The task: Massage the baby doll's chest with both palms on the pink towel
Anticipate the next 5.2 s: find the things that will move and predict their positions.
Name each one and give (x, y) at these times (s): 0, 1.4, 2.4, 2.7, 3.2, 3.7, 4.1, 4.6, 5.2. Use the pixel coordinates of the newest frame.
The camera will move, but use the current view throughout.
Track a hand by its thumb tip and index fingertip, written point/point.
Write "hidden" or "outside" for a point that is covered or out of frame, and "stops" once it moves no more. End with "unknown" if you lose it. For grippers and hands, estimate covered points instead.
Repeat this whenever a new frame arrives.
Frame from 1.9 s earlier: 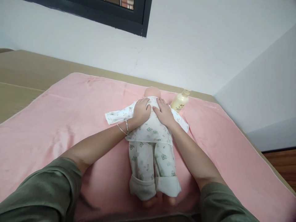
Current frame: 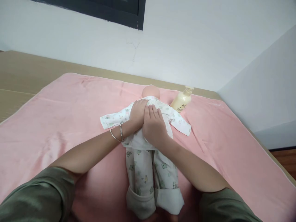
left hand: (148, 105)/(150, 105) (152, 113)/(151, 105) (147, 106)/(148, 106) (148, 107)/(148, 103) (150, 111)/(151, 106) (146, 105)/(147, 106) (151, 111)/(152, 111) (149, 111)/(148, 114) (147, 108)/(149, 108)
right hand: (148, 118)/(146, 105) (155, 105)/(158, 99) (152, 115)/(150, 106) (153, 107)/(155, 99) (153, 107)/(154, 99) (152, 114)/(149, 105) (156, 106)/(155, 102) (155, 107)/(154, 106) (153, 110)/(152, 105)

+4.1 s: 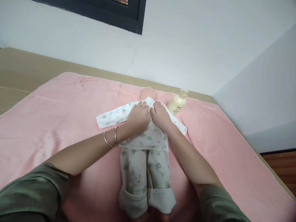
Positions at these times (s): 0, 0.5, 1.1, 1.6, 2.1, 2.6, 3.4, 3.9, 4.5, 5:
left hand: (147, 112)/(148, 112) (145, 112)/(145, 115) (144, 108)/(146, 109) (144, 108)/(146, 107) (147, 112)/(149, 107) (148, 112)/(150, 107) (149, 114)/(149, 112) (144, 107)/(145, 105) (142, 106)/(142, 99) (142, 106)/(144, 101)
right hand: (152, 107)/(151, 104) (151, 108)/(150, 107) (149, 111)/(149, 106) (149, 110)/(151, 101) (151, 110)/(152, 100) (153, 108)/(150, 107) (152, 107)/(153, 104) (149, 110)/(152, 104) (151, 109)/(149, 98) (148, 111)/(148, 101)

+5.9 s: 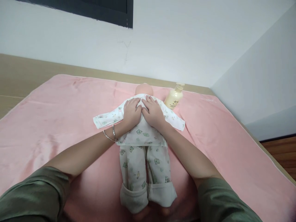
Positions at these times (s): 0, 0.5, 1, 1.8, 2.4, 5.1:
left hand: (140, 105)/(143, 100) (147, 95)/(147, 94) (173, 56)/(176, 67) (139, 73)/(147, 75) (109, 50)/(131, 53) (122, 89)/(153, 76)
right hand: (143, 107)/(140, 99) (154, 96)/(150, 88) (177, 82)/(188, 68) (170, 84)/(172, 82) (167, 89)/(174, 81) (109, 158)/(116, 92)

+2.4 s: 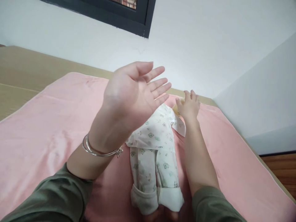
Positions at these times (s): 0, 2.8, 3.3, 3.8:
left hand: (150, 66)/(160, 67) (166, 103)/(185, 92) unknown
right hand: (178, 99)/(185, 91) (153, 162)/(166, 107) unknown

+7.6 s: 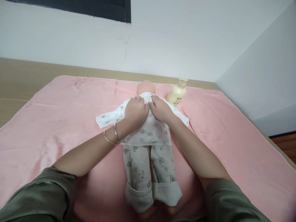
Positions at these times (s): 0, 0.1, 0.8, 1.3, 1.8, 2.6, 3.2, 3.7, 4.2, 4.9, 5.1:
left hand: (145, 104)/(145, 106) (146, 107)/(147, 109) (146, 105)/(147, 106) (143, 102)/(142, 97) (144, 103)/(142, 97) (144, 103)/(142, 97) (145, 105)/(146, 101) (145, 104)/(146, 101) (144, 101)/(144, 102) (146, 106)/(148, 103) (144, 103)/(145, 104)

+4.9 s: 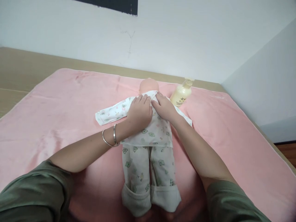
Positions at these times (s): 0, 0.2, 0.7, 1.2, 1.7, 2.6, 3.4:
left hand: (149, 105)/(150, 101) (146, 102)/(147, 103) (149, 105)/(149, 98) (144, 100)/(145, 103) (145, 101)/(146, 102) stops
right hand: (152, 99)/(151, 99) (152, 102)/(150, 100) (152, 100)/(152, 94) (150, 105)/(148, 101) (151, 104)/(149, 103) (152, 100)/(152, 92) (152, 100)/(154, 92)

